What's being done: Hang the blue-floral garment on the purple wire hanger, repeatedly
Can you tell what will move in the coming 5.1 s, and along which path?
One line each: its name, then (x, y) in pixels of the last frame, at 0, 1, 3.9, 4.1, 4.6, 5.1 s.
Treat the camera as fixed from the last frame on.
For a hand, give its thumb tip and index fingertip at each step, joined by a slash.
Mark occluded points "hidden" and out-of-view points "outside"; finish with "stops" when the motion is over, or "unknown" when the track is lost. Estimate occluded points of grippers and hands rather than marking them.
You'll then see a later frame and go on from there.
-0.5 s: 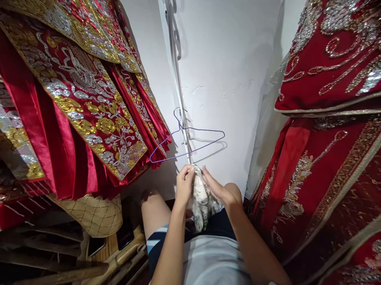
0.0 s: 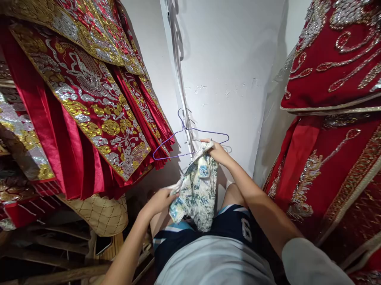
blue-floral garment: (196, 188) (193, 182) (196, 171) (197, 173) (195, 177) (194, 174)
left hand: (180, 195)/(174, 201) (160, 151)/(162, 155) (169, 176)/(174, 169) (176, 173)/(171, 166) (187, 188)/(178, 179) (196, 186)/(187, 177)
right hand: (207, 150)/(201, 148) (209, 153)/(213, 155) (229, 131)/(230, 139) (231, 131)/(229, 138) (234, 150)/(233, 154) (194, 191)/(200, 200)

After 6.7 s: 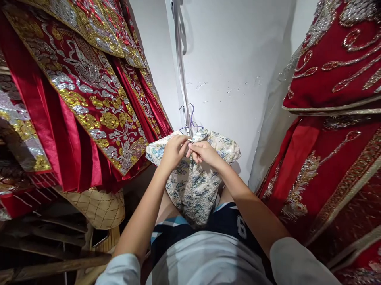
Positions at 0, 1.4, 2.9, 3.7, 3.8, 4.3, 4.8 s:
blue-floral garment: (194, 177) (200, 177) (195, 178) (191, 179) (191, 179) (184, 181) (187, 179)
left hand: (188, 141)/(192, 138) (166, 171)/(167, 177) (155, 159)/(156, 160) (149, 149)/(154, 143) (143, 151)/(148, 149) (148, 143)/(155, 138) (150, 140)/(155, 138)
right hand: (188, 142)/(187, 155) (212, 170)/(212, 175) (211, 149)/(212, 153) (207, 152)/(211, 158) (207, 152)/(209, 156) (202, 155)/(204, 161) (202, 157)/(206, 162)

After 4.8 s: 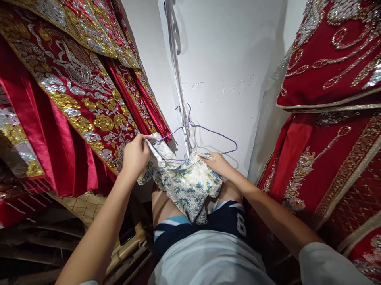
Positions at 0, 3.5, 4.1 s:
blue-floral garment: (186, 180) (183, 173) (188, 173)
left hand: (146, 143)/(152, 141) (179, 185)/(183, 180) (171, 187)/(158, 181)
right hand: (199, 158)/(204, 163) (191, 187)/(196, 196) (197, 184)/(197, 191)

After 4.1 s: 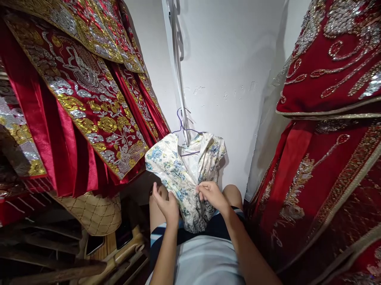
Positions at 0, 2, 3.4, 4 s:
blue-floral garment: (188, 176) (200, 175) (189, 187) (189, 183)
left hand: (171, 189)/(158, 183) (173, 174)/(174, 175) (158, 172)/(158, 177) (157, 157)/(157, 160)
right hand: (197, 188)/(197, 195) (204, 198)/(209, 205) (203, 154)/(205, 156) (203, 153)/(209, 156)

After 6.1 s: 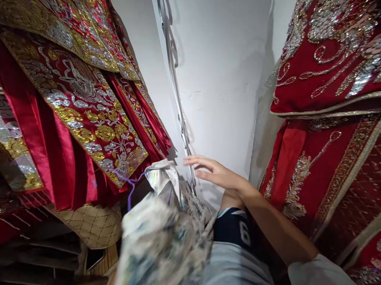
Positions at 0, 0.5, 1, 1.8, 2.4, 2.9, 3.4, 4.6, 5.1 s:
blue-floral garment: hidden (190, 188) (191, 181) (185, 179) (184, 180) (188, 179) (190, 178) (200, 177) (205, 202)
purple wire hanger: hidden (194, 157) (187, 148) stops
right hand: (198, 172)/(185, 168) (240, 150)/(235, 153) (236, 150)/(231, 152) (191, 195)/(197, 201) (192, 199)/(198, 201) (190, 198)/(195, 203) (192, 143)/(194, 147) (203, 175)/(205, 179) (212, 170)/(207, 176)

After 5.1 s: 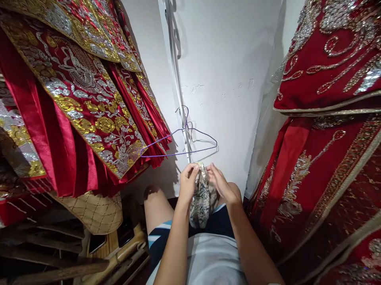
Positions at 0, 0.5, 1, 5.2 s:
blue-floral garment: (202, 196) (201, 192) (189, 182) (186, 175)
left hand: (198, 166)/(200, 169) (189, 201)/(186, 207) (154, 173)/(156, 173) unknown
right hand: (211, 165)/(205, 171) (205, 159)/(201, 158) (205, 150)/(209, 154) (194, 183)/(196, 192)

